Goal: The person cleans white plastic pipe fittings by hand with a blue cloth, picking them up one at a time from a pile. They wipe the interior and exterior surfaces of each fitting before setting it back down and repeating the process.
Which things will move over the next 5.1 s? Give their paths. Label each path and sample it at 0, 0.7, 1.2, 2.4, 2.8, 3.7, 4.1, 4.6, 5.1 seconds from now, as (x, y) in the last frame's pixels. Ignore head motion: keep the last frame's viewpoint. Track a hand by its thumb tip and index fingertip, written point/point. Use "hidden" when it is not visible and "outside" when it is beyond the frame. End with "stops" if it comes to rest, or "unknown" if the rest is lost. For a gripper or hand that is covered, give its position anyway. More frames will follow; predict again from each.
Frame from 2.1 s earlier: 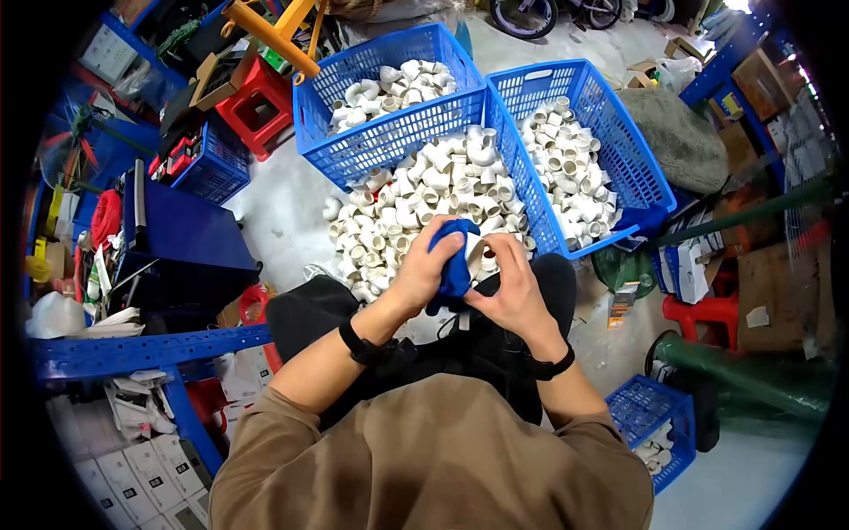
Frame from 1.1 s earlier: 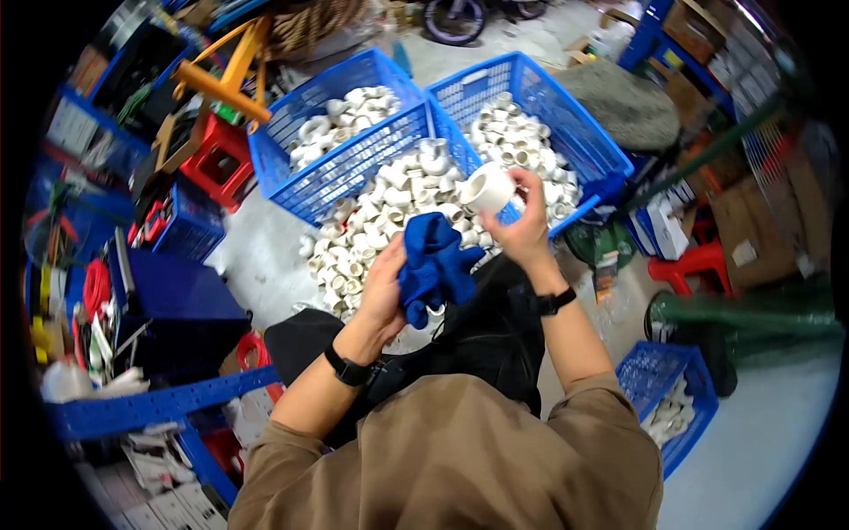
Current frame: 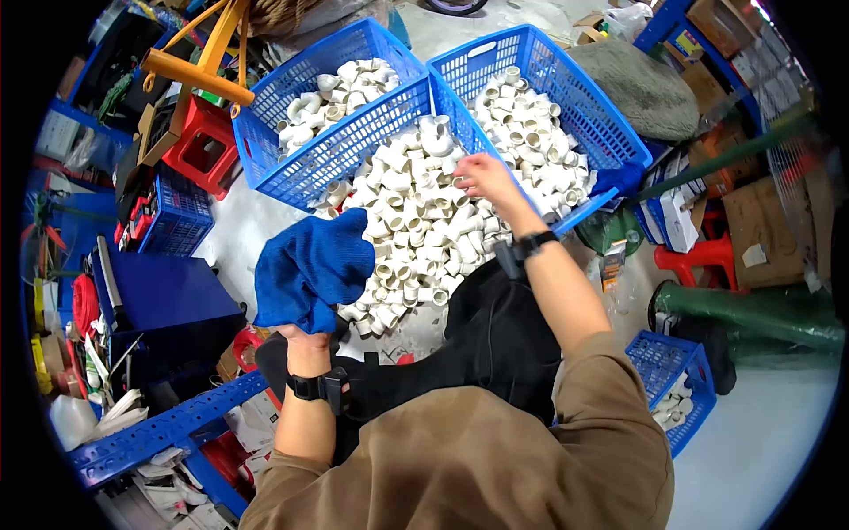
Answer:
blue cleaning cloth: (313, 270) (289, 223) (263, 221) (280, 233) (252, 248) (266, 257) (278, 258) (294, 248) (273, 246)
white pipe elbow: hidden hidden hidden (268, 212) (258, 253) (277, 253) (284, 251) (290, 246) (236, 141)
left hand: (266, 263)/(296, 231) (265, 215)/(288, 196) (251, 205)/(266, 193) (270, 219)/(272, 204) (244, 237)/(267, 205) (261, 266)/(287, 220) (270, 260)/(291, 213) (278, 224)/(297, 215) (263, 232)/(271, 224)
right hand: (459, 161)/(458, 160) (399, 187)/(406, 172) (375, 192)/(392, 174) (301, 248)/(269, 217) (262, 286)/(243, 213) (294, 283)/(256, 224) (294, 276)/(251, 221) (297, 277)/(253, 215) (250, 152)/(232, 113)

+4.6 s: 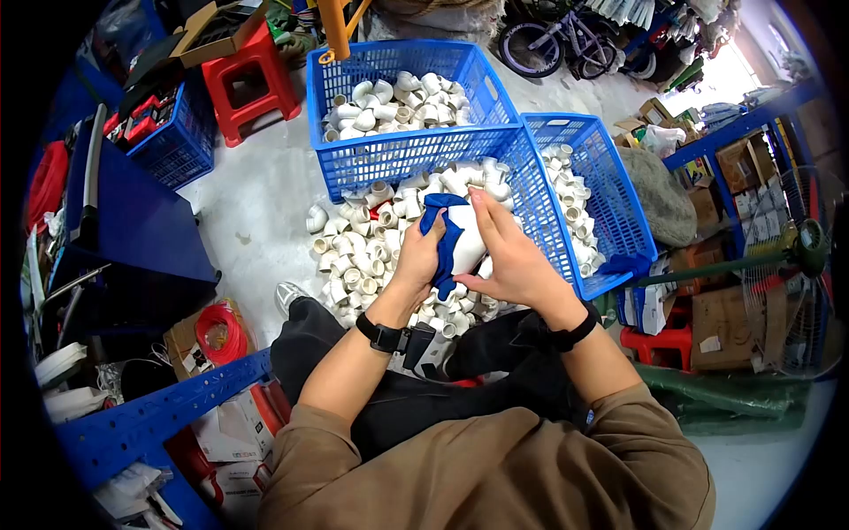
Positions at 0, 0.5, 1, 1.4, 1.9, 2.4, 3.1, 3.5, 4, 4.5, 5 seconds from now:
blue cleaning cloth: (444, 241) (400, 227) (404, 209) (420, 221) (390, 219) (414, 243) (377, 201) (374, 199) (371, 202) (409, 201) (381, 231)
white pipe elbow: (466, 238) (397, 88) hidden hidden hidden hidden hidden hidden hidden hidden hidden
white pipe fitting: hidden hidden hidden hidden hidden hidden hidden (460, 175) (406, 85) hidden hidden
white pipe tee fitting: hidden hidden hidden hidden hidden hidden hidden hidden (435, 178) (443, 199) (426, 227)
left hand: (443, 208)/(460, 208) (399, 206)/(404, 202) (384, 218)/(388, 194) (412, 226)/(397, 217) (394, 213)/(382, 208) (382, 230)/(406, 220) (365, 190)/(367, 188) (369, 194)/(370, 194) (373, 192)/(367, 197) (420, 200)/(375, 184) (385, 193)/(415, 177)
right hand: (462, 275)/(474, 189) (405, 110)/(416, 58) (421, 202)/(422, 188) (452, 202)/(446, 185) (419, 235)/(418, 206) (416, 233)/(432, 219) (450, 171)/(460, 166) (455, 177)/(471, 172) (434, 178)/(448, 167) (439, 176)/(435, 175) (455, 183)/(436, 199)

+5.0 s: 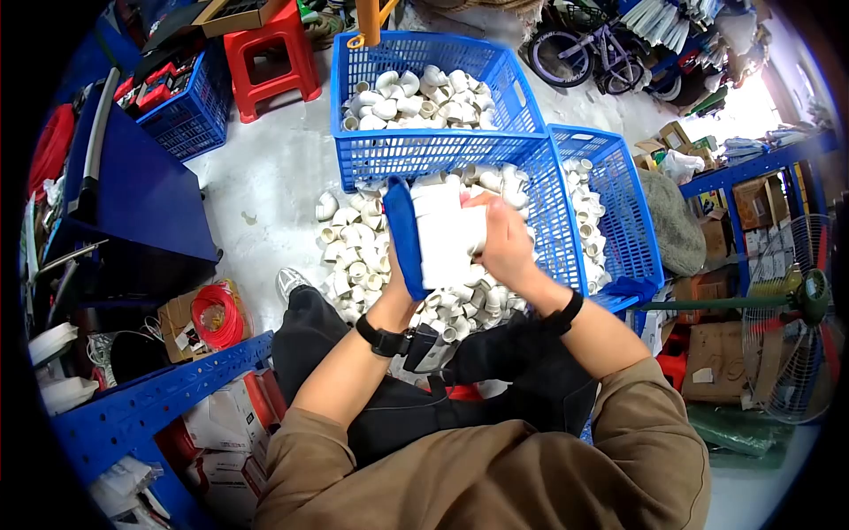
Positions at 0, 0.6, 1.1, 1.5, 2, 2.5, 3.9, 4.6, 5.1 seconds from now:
blue cleaning cloth: (403, 238) (426, 237) (429, 238) (443, 241) (508, 243) (651, 352) (589, 378) (652, 390) (632, 389)
white pipe tee fitting: (446, 235) (453, 235) (455, 240) (471, 214) (512, 266) (618, 322) (609, 374) (610, 349) (654, 346)
left hand: (413, 199)/(445, 184) (421, 207)/(442, 213) (422, 206)/(441, 222) (456, 232)/(448, 209) (498, 245)/(531, 227) (665, 369)/(648, 311) (618, 334)/(616, 344) (641, 404)/(682, 358) (656, 376)/(669, 322)
right hand: (490, 199)/(466, 212) (458, 216)/(461, 218) (431, 258)/(454, 205) (486, 237)/(498, 212) (609, 295)/(627, 234) (651, 334)/(657, 302) (645, 394)/(670, 356) (640, 341)/(612, 326) (692, 321)/(659, 316)

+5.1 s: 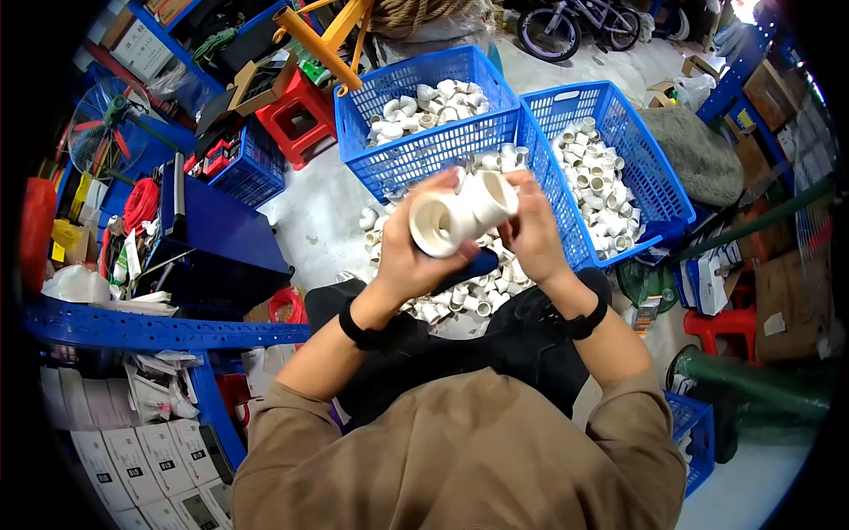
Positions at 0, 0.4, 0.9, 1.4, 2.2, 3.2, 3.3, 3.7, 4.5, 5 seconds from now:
blue cleaning cloth: (471, 266) (467, 226) (486, 235) (494, 265) (520, 264) (590, 272) (622, 276) (653, 244) (595, 196) (576, 206)
white pipe tee fitting: (460, 212) (435, 169) (450, 212) (473, 277) (499, 227) (637, 225) hidden hidden hidden hidden
left hand: (477, 243)/(452, 182) (438, 185)/(423, 165) (474, 241)/(447, 204) (471, 234)/(463, 220) (474, 217)/(461, 190) (571, 173)/(557, 174) (531, 178)/(527, 183) (459, 197)/(463, 199) (451, 247)/(443, 249) (450, 267)/(436, 276)
right hand: (517, 179)/(494, 191) (451, 230)/(479, 182) (499, 183)/(512, 185) (488, 253)/(481, 211) (538, 221)/(499, 217) (635, 257)/(605, 234) (662, 268)/(630, 236) (685, 246)/(671, 202) (626, 194)/(607, 179) (605, 196)/(586, 189)

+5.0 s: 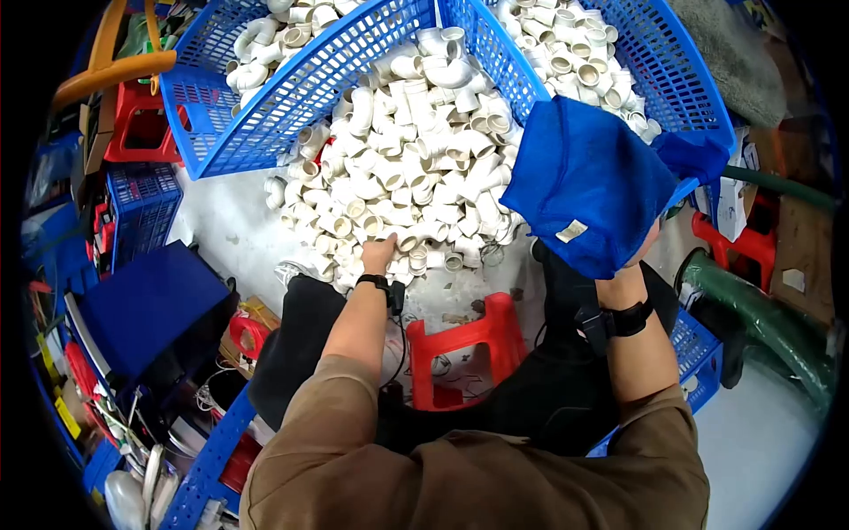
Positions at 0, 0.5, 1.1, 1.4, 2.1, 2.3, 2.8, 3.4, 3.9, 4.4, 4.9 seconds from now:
blue cleaning cloth: (588, 183) (529, 210) (578, 281) (602, 332) (624, 305) (616, 286) (650, 314) (666, 315) (682, 300) (668, 339) (672, 265)
white pipe elbow: hidden (452, 218) (544, 272) (555, 277) (591, 296) (578, 279) (628, 332) (643, 323) (654, 315) (672, 304) (637, 269)
left hand: (394, 233)/(381, 245) (444, 236)/(425, 209) (537, 289)/(518, 231) (561, 303)/(544, 249) (579, 317)/(576, 248) (572, 308)/(563, 243) (614, 357)/(642, 323) (669, 300)/(657, 240) (689, 345)/(715, 264) (674, 296)/(639, 254) (643, 302)/(623, 252)
right hand: (649, 174)/(605, 141) (554, 205)/(544, 154) (599, 234)/(556, 235) (606, 356)/(610, 278) (656, 309)/(586, 260) (603, 318)/(607, 234) (696, 262)/(625, 267) (679, 322)/(674, 248) (718, 293)/(673, 244) (722, 323)/(676, 249) (676, 270)/(655, 222)

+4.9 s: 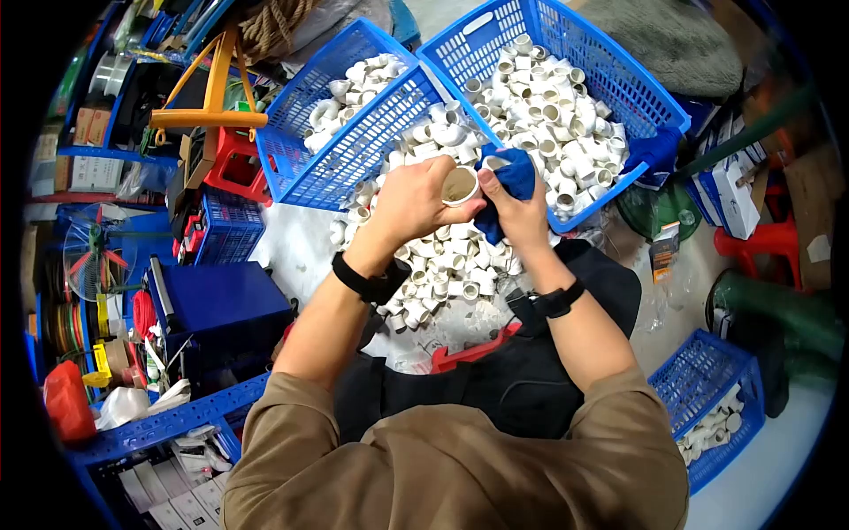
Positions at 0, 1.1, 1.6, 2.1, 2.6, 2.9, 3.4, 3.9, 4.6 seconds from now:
blue cleaning cloth: (511, 183) (488, 171) (523, 146) (523, 138) (467, 179) (479, 174) (470, 154) (441, 167) (397, 211)
white pipe elbow: hidden hidden hidden (439, 133) (456, 151) (474, 145) (466, 135) (421, 153) hidden
red plastic stool: (474, 350) (474, 350) (474, 350) (474, 350) (474, 350) (474, 350) (464, 346) (449, 331) (449, 331)
left hand: (481, 206)/(451, 175) (375, 144)/(375, 148) (438, 140)/(428, 121) (442, 140)/(432, 141) (435, 183)/(416, 152) (476, 359)/(467, 371) (453, 376)/(451, 390) (408, 210)/(422, 211) (396, 204)/(378, 204)
right hand: (482, 171)/(494, 162) (513, 145)/(486, 135) (555, 127)/(525, 117) (542, 121)/(518, 119) (454, 149)/(460, 141) (471, 139)/(477, 137) (462, 134)/(472, 126) (418, 155)/(424, 140) (400, 224)/(405, 176)

